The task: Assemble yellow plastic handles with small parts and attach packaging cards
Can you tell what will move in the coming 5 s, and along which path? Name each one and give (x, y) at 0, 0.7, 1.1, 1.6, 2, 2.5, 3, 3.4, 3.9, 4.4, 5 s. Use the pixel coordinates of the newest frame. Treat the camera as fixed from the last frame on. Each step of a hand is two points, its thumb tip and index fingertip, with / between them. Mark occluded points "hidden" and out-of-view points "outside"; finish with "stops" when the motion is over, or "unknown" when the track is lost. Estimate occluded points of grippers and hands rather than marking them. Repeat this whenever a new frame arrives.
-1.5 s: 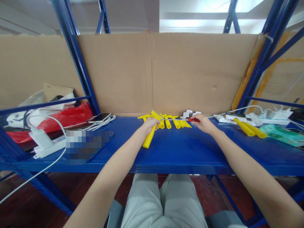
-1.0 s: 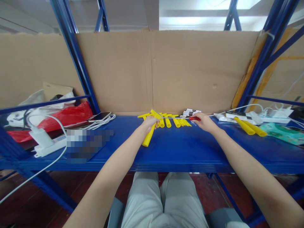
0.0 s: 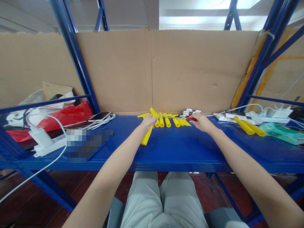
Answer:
red-handled screwdriver: (189, 118) (186, 122) (186, 122) (185, 123) (184, 124) (184, 123) (181, 120) (185, 123) stops
right hand: (190, 120)/(187, 119) (186, 124)/(186, 122) (187, 124)/(188, 124) (184, 125)/(186, 124) (183, 126)/(184, 127) (182, 125)/(184, 126) (181, 122)/(182, 120) (184, 124)/(184, 123) (185, 127)/(187, 124) (185, 127)/(188, 127) (185, 126)/(185, 124)

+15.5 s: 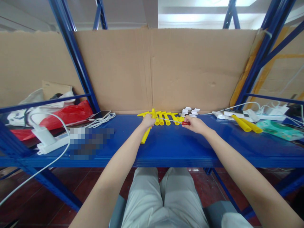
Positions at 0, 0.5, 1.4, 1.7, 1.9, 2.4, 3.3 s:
yellow plastic T-shaped handle: (148, 130) (148, 130) (148, 130) (149, 130) (149, 130) (149, 129) (161, 122)
left hand: (154, 121)/(157, 121) (154, 121)/(157, 121) (155, 121)/(157, 121) (156, 121)/(157, 120) (156, 121)/(158, 120) (155, 120)/(157, 118) (160, 125)/(165, 118)

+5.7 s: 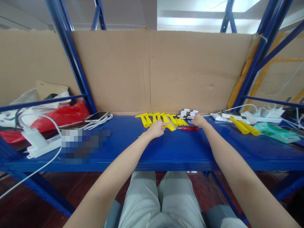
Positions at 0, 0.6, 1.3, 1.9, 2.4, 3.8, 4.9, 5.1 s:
yellow plastic T-shaped handle: (167, 127) (166, 127) (166, 126) (166, 122) (166, 121) (161, 131) stops
left hand: (163, 128)/(168, 124) (163, 128)/(169, 123) (163, 128)/(169, 123) (163, 126)/(168, 122) (163, 127)/(169, 118) (168, 124)/(168, 114) (169, 126)/(170, 118) (169, 126)/(170, 118)
right hand: (190, 122)/(189, 122) (171, 125)/(171, 126) (171, 125)/(170, 127) (170, 122)/(172, 119) (173, 122)/(173, 123) (196, 124)/(195, 124) (193, 121)/(194, 125) (184, 118)/(185, 120)

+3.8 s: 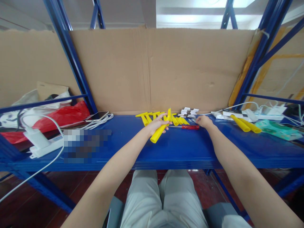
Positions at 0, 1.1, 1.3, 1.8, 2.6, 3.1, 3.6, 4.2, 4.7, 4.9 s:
yellow plastic T-shaped handle: (161, 129) (161, 130) (162, 130) (162, 131) (162, 129) (162, 128) (159, 126) (156, 124) stops
red-handled screwdriver: (185, 127) (185, 127) (185, 127) (185, 127) (185, 127) (185, 127) (184, 127) (185, 126) (191, 120) (191, 120)
left hand: (169, 122)/(168, 113) (170, 125)/(170, 117) (170, 124)/(170, 117) (171, 126)/(172, 118) (171, 123)/(172, 116) (171, 122)/(173, 114) (165, 118)/(164, 110) (162, 116)/(159, 110) (158, 118)/(157, 111) (160, 119)/(159, 113)
right hand: (197, 122)/(195, 122) (193, 120)/(194, 123) (185, 116)/(185, 118) (174, 118)/(175, 120) (172, 115)/(175, 114) (172, 113)/(174, 113) (183, 129)/(186, 128) (183, 129)/(186, 127) (188, 123)/(191, 122) (189, 123)/(192, 121)

